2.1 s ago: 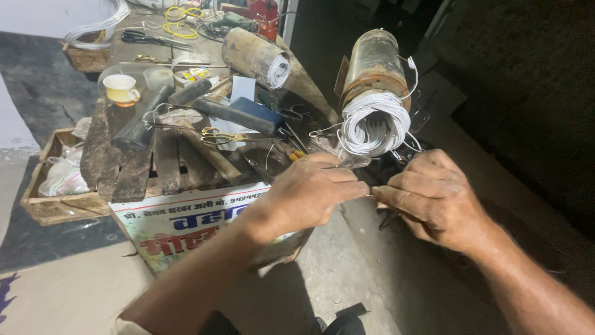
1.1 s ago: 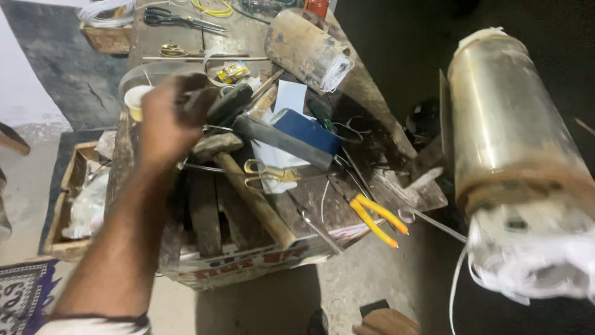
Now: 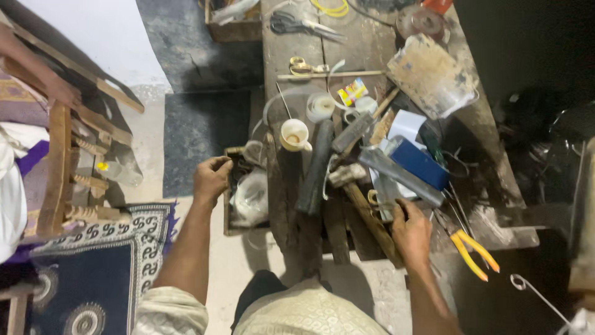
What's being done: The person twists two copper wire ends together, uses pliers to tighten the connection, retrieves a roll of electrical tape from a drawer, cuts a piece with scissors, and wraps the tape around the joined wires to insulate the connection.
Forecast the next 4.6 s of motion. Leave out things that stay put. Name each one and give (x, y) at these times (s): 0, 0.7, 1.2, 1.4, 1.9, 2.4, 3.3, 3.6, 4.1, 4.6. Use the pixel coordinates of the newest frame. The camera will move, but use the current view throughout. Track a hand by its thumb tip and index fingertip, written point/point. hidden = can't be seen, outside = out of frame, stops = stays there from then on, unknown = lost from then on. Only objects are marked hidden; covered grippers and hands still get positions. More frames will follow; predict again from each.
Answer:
wooden tool drawer: hidden (232, 119) (254, 134) (257, 129) (250, 119) (250, 119) (239, 107) (240, 110) (234, 75) (234, 75)
yellow tape roll: hidden hidden hidden hidden hidden hidden (220, 85) (210, 87) (193, 91) hidden
left hand: (231, 163)/(230, 160) (231, 114)/(231, 121) (235, 122)/(233, 122) (224, 122)/(222, 123) (224, 127)/(213, 125) (219, 143)/(219, 132) (216, 92)/(215, 88) (196, 141)/(205, 142) (190, 96)/(194, 96) (236, 91)/(233, 90)
right hand: (398, 205)/(400, 197) (373, 228)/(383, 223) (397, 219)/(406, 216) (424, 220)/(435, 219) (432, 224)/(448, 227) (442, 235)/(463, 230) (427, 236)/(441, 233) (419, 228)/(429, 232) (419, 232)/(435, 227) (417, 232)/(433, 228)

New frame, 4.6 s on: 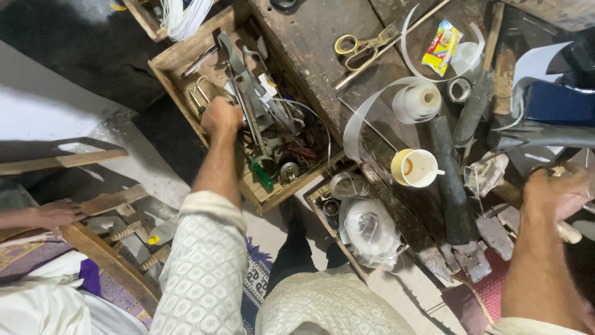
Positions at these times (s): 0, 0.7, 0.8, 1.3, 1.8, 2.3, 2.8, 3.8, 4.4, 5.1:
wooden tool drawer: (246, 110) (249, 111) (259, 107) (365, 76) hidden hidden hidden hidden hidden hidden
yellow tape roll: hidden hidden hidden (324, 150) (589, 220) outside outside outside outside (543, 187)
black tape roll: hidden hidden hidden (289, 125) (534, 166) outside outside (550, 143) stops
large brass-handled scissors: hidden (585, 196) (587, 197) outside outside outside outside outside outside outside
left hand: (237, 103)/(230, 101) (238, 171)/(245, 168) (258, 159)/(262, 157) (317, 133)/(317, 137) outside outside outside outside outside (550, 207)/(547, 208)
right hand: (543, 179)/(566, 168) (541, 178)/(571, 173) (535, 176)/(566, 172) (575, 184)/outside (547, 143)/(551, 133) (575, 205)/(590, 192) outside outside outside (588, 166)/outside

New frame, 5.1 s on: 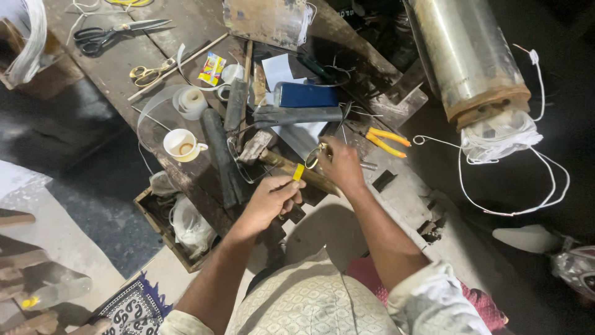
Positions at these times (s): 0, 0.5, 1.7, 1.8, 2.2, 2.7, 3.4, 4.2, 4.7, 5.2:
yellow tape roll: (298, 172) (274, 173) (297, 147) (296, 149) (310, 155) (334, 145) (327, 153) stops
large brass-handled scissors: (323, 151) (321, 153) (332, 200) (337, 205) (333, 214) (330, 212) (328, 211) (326, 206) (307, 165) (299, 165)
strip of yellow tape: hidden hidden (281, 186) (277, 190) hidden hidden hidden (288, 182) (302, 178) (321, 186)
left hand: (297, 184)/(304, 187) (286, 189)/(289, 197) (289, 169)/(294, 173) (288, 171)/(292, 176) (296, 165)/(298, 172) (297, 167)/(299, 172) (293, 173)/(294, 179) (295, 172)/(296, 174) (289, 164)/(291, 163) (316, 189)/(317, 170)
right hand: (318, 151)/(321, 136) (317, 154)/(333, 152) (357, 207)/(339, 206) (361, 212)/(343, 212) (343, 236)/(343, 232) (341, 230)/(334, 236) (329, 224)/(333, 232) (322, 223)/(328, 222) (322, 190)/(322, 173) (321, 191)/(317, 184)

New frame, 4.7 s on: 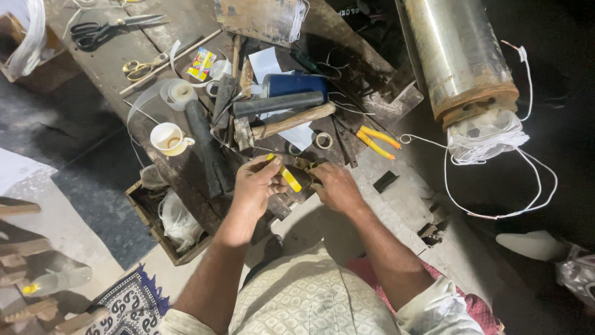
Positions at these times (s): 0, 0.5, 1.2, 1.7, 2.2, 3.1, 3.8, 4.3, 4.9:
black tape roll: (324, 140) (324, 140) (324, 140) (324, 140) (310, 140) (437, 215) (488, 238) (485, 243) (482, 242)
strip of yellow tape: (287, 176) (301, 186) (326, 199) (316, 195) (274, 174) (291, 186) stops
left hand: (277, 162)/(281, 161) (302, 188)/(304, 169) (322, 201)/(326, 202) (315, 201)/(316, 202) (259, 174)/(257, 168) (412, 228)/(416, 210) (444, 246)/(458, 226) (452, 246)/(465, 231) (451, 243)/(457, 230)
right hand: (314, 189)/(314, 172) (308, 189)/(304, 183) (335, 203)/(332, 196) (322, 200)/(322, 196) (306, 153)/(312, 143) (397, 228)/(403, 214) (439, 250)/(440, 238) (433, 251)/(432, 244) (430, 251)/(430, 245)

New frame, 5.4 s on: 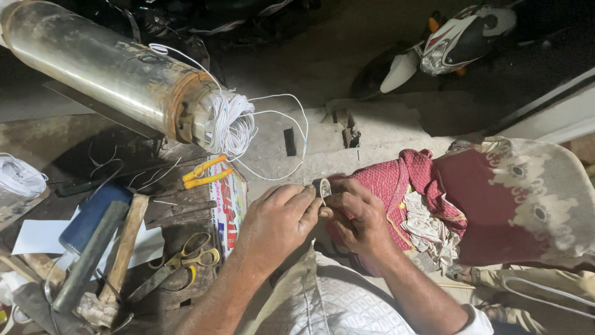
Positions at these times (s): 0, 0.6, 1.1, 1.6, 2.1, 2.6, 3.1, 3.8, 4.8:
black tape roll: (322, 189) (324, 191) (321, 197) (323, 202) (324, 207) stops
left hand: (318, 205)/(313, 194) (317, 204)/(318, 183) (323, 223)/(316, 205) (317, 227)/(317, 213) (318, 231)/(324, 218) (320, 231)/(324, 222) (318, 235)/(325, 222) (320, 228)/(317, 220) (313, 226)/(311, 217)
right hand: (319, 212)/(324, 201) (327, 210)/(320, 205) (326, 215)/(332, 206) (327, 223)/(331, 212) (328, 229)/(333, 217) (327, 230)/(335, 217) (328, 230)/(338, 219) (329, 226)/(346, 216) (332, 224)/(347, 188)

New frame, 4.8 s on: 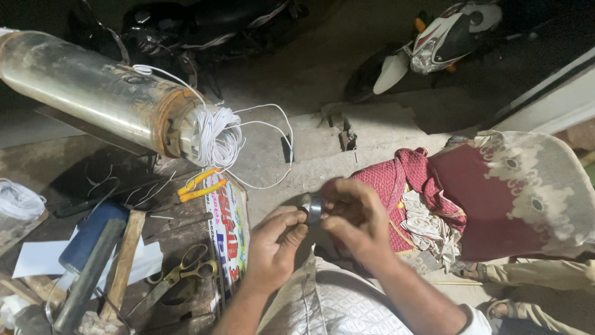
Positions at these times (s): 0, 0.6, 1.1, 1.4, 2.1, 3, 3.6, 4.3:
white wire loop with joined copper ends: (269, 187) (269, 187) (269, 187) (269, 187) (269, 187) (269, 187) (263, 192) (262, 198)
black tape roll: (312, 208) (304, 201) (308, 204) (304, 205) (299, 203) (274, 188) (279, 200) (271, 207)
left hand: (305, 227)/(303, 218) (297, 217)/(290, 202) (293, 213)/(290, 213) (284, 211)/(285, 216) (288, 211)/(283, 207) (261, 205)/(245, 173) (258, 209)/(259, 193) (254, 210)/(256, 192)
right hand: (324, 224)/(337, 187) (309, 222)/(317, 205) (307, 227)/(312, 210) (312, 225)/(312, 212) (305, 219)/(308, 206) (278, 202)/(280, 192) (281, 215)/(285, 205) (279, 218)/(285, 202)

